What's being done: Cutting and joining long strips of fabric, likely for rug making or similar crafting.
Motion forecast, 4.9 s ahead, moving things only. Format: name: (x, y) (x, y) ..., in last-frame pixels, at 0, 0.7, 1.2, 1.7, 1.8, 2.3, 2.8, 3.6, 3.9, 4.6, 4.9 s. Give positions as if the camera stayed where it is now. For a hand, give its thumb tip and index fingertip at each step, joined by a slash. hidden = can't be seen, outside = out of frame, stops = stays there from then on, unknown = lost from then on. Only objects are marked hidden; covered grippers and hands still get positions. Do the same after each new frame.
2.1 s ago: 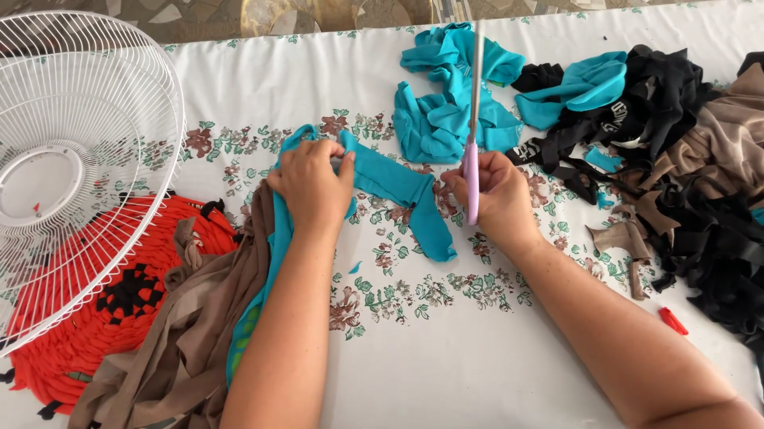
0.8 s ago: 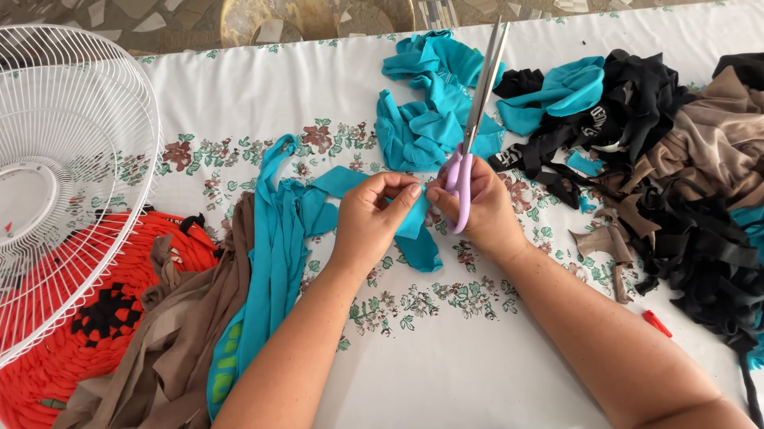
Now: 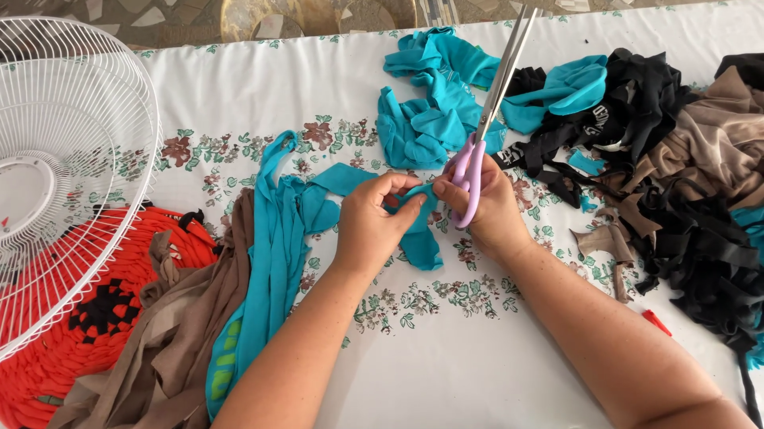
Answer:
lilac-handled scissors: (481, 131) (469, 138) (481, 133) (481, 135) (481, 137) (488, 137) (405, 177) (409, 178) (409, 178) (452, 135) (458, 135)
turquoise fabric strip: (418, 210) (419, 214) (414, 220) (423, 228) (423, 231) (419, 223) (390, 199) stops
left hand: (422, 200)/(419, 185) (417, 193)/(415, 186) (415, 188)/(415, 181) (427, 193)/(436, 178) (430, 194)/(439, 175) (425, 196)/(427, 184) (364, 161)/(368, 159) (370, 167)/(371, 161) (371, 169)/(371, 162) (377, 172)/(370, 146) (377, 171)/(368, 146)
right hand: (432, 189)/(452, 172) (423, 196)/(446, 176) (435, 192)/(448, 169) (431, 193)/(450, 169) (430, 194)/(452, 171) (432, 194)/(456, 170) (412, 222)/(450, 177) (427, 215)/(448, 188) (420, 216)/(452, 190) (466, 181)/(499, 141) (481, 155)/(509, 143)

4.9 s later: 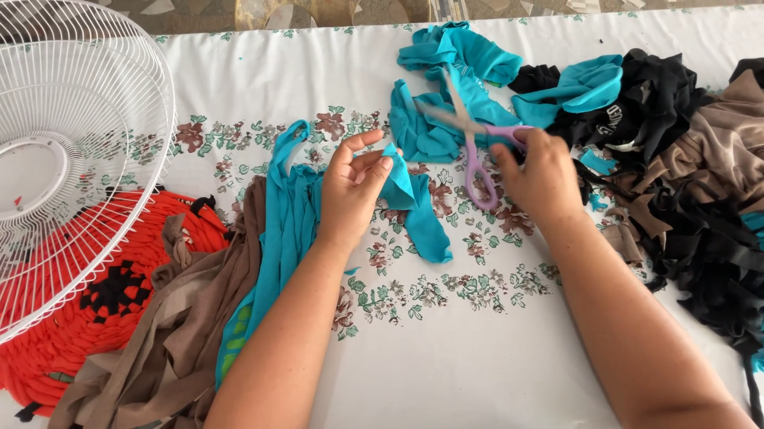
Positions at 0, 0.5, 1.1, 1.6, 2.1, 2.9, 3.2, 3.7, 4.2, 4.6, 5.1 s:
lilac-handled scissors: (470, 127) (478, 151) stops
turquoise fabric strip: (406, 191) (426, 213) (430, 216) (428, 198) (402, 181) (401, 183) (430, 196) (435, 189) (424, 190) stops
left hand: (390, 160)/(382, 135) (429, 199)/(421, 161) (433, 193)/(422, 171) (421, 176)/(416, 177) (352, 141)/(338, 142) (354, 144)/(341, 143) (425, 177)/(411, 166) (428, 184)/(409, 168) (423, 177)/(398, 165) (425, 182)/(404, 172) (428, 182)/(407, 172)
right hand: (492, 149)/(521, 138) (431, 195)/(441, 186) (443, 185)/(445, 179) (454, 176)/(443, 190) (448, 210)/(434, 204) (429, 265)/(425, 260) (441, 190)/(438, 177) (446, 176)/(449, 165) (435, 195)/(442, 184) (436, 185)/(439, 176) (437, 190)/(430, 192)

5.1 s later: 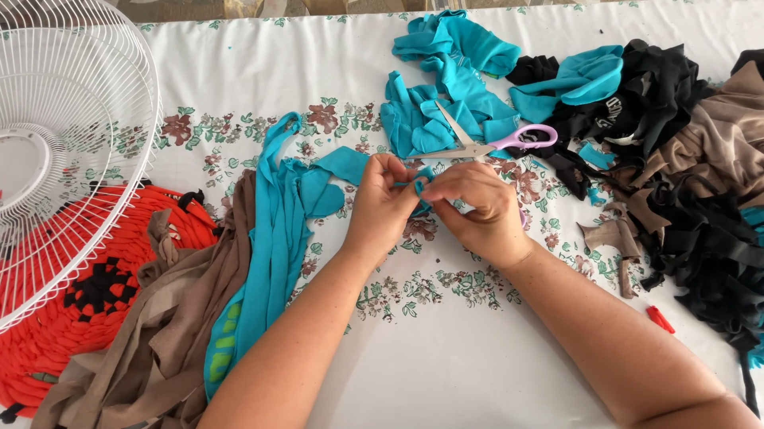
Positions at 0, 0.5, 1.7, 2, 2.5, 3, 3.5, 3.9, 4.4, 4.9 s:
turquoise fabric strip: (421, 191) (424, 193) (448, 189) (444, 195) (424, 198) (432, 204) (449, 189) (453, 174) (448, 158) (458, 123)
left hand: (423, 181)/(402, 172) (421, 177)/(397, 176) (438, 188)/(418, 198) (439, 191)/(438, 172) (421, 179)/(424, 180) (433, 183)/(432, 185) (413, 208)/(423, 230) (422, 187)/(434, 173) (444, 196)/(426, 151) (331, 140)/(306, 117)
right hand: (432, 190)/(424, 193) (425, 193)/(432, 186) (448, 176)/(451, 174) (446, 183)/(453, 179) (429, 200)/(434, 195) (439, 188)/(443, 187) (552, 124)/(549, 134) (483, 162)/(461, 127) (472, 151)/(460, 169) (597, 104)/(596, 107)

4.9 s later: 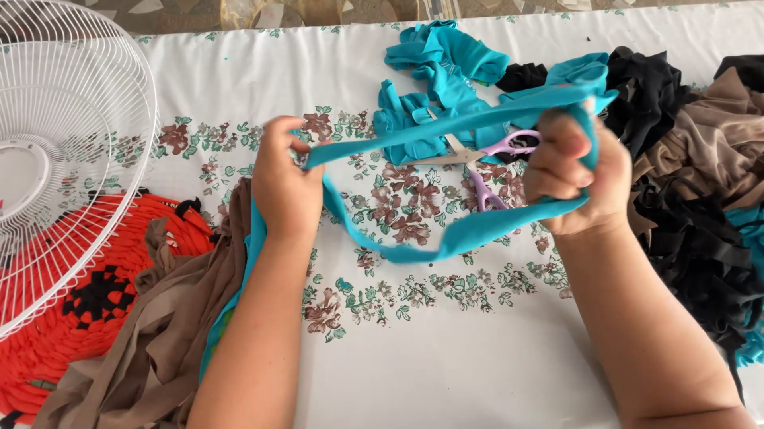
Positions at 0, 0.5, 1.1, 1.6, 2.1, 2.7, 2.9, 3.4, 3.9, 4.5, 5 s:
turquoise fabric strip: (448, 126) (462, 183) (447, 126) (440, 135) (424, 193) (436, 199) (440, 203) (433, 196) (428, 211) (426, 207) (434, 205)
left hand: (325, 145)/(300, 123) (490, 254)/(470, 196) (298, 147)/(307, 130) (312, 150)/(297, 128) (391, 179)/(403, 162) (388, 195)/(421, 156) (423, 193)/(437, 167) (404, 179)/(408, 180) (415, 187)/(413, 182) (418, 190)/(415, 181) (409, 190)/(410, 183)
right hand: (582, 106)/(579, 109) (480, 145)/(465, 172) (559, 105)/(553, 82) (547, 112)/(540, 112) (442, 173)/(437, 172) (462, 192)/(455, 187) (461, 192)/(454, 187) (462, 172)/(462, 172) (433, 203)/(430, 198) (441, 195)/(438, 190) (446, 181)/(445, 180)

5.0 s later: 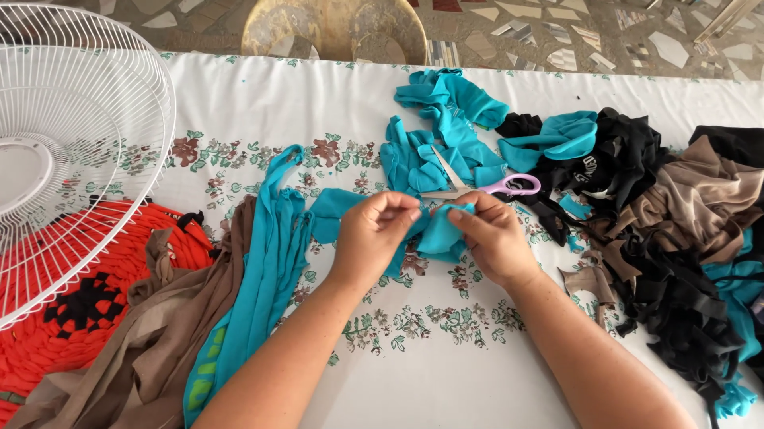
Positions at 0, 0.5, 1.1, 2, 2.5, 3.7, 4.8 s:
left hand: (416, 215)/(417, 208) (422, 226)/(420, 214) (430, 216)/(428, 206) (422, 206)/(420, 194) (435, 219)/(430, 198) (435, 218)/(432, 214) (426, 216)/(424, 209)
right hand: (452, 210)/(450, 209) (476, 205)/(466, 201) (449, 217)/(444, 209) (462, 201)/(454, 202) (440, 215)/(441, 211) (445, 209)/(446, 208) (449, 216)/(440, 220)

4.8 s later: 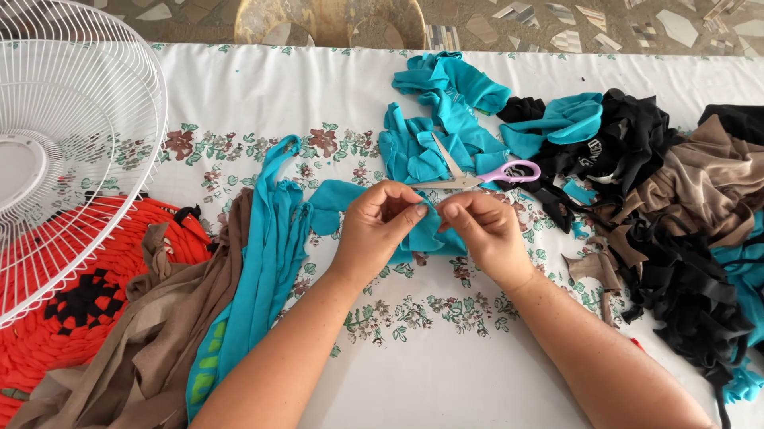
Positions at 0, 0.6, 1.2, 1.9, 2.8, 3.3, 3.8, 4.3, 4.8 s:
turquoise fabric strip: (430, 229) (441, 197) (427, 239) (412, 212) (404, 227) (427, 192) (438, 214) (418, 209) (393, 211)
left hand: (424, 209)/(422, 202) (417, 200)/(418, 200) (411, 205)/(414, 194) (393, 190)/(390, 190) (389, 194)/(385, 189) (393, 188)/(394, 194) (419, 205)/(418, 204) (402, 193)/(402, 191) (368, 170)/(364, 167)
right hand: (448, 209)/(439, 213) (542, 165)/(539, 168) (435, 225)/(425, 186) (481, 186)/(485, 141) (431, 218)/(421, 212) (533, 165)/(524, 159) (440, 213)/(433, 170) (422, 236)/(427, 228) (405, 270)/(408, 264)

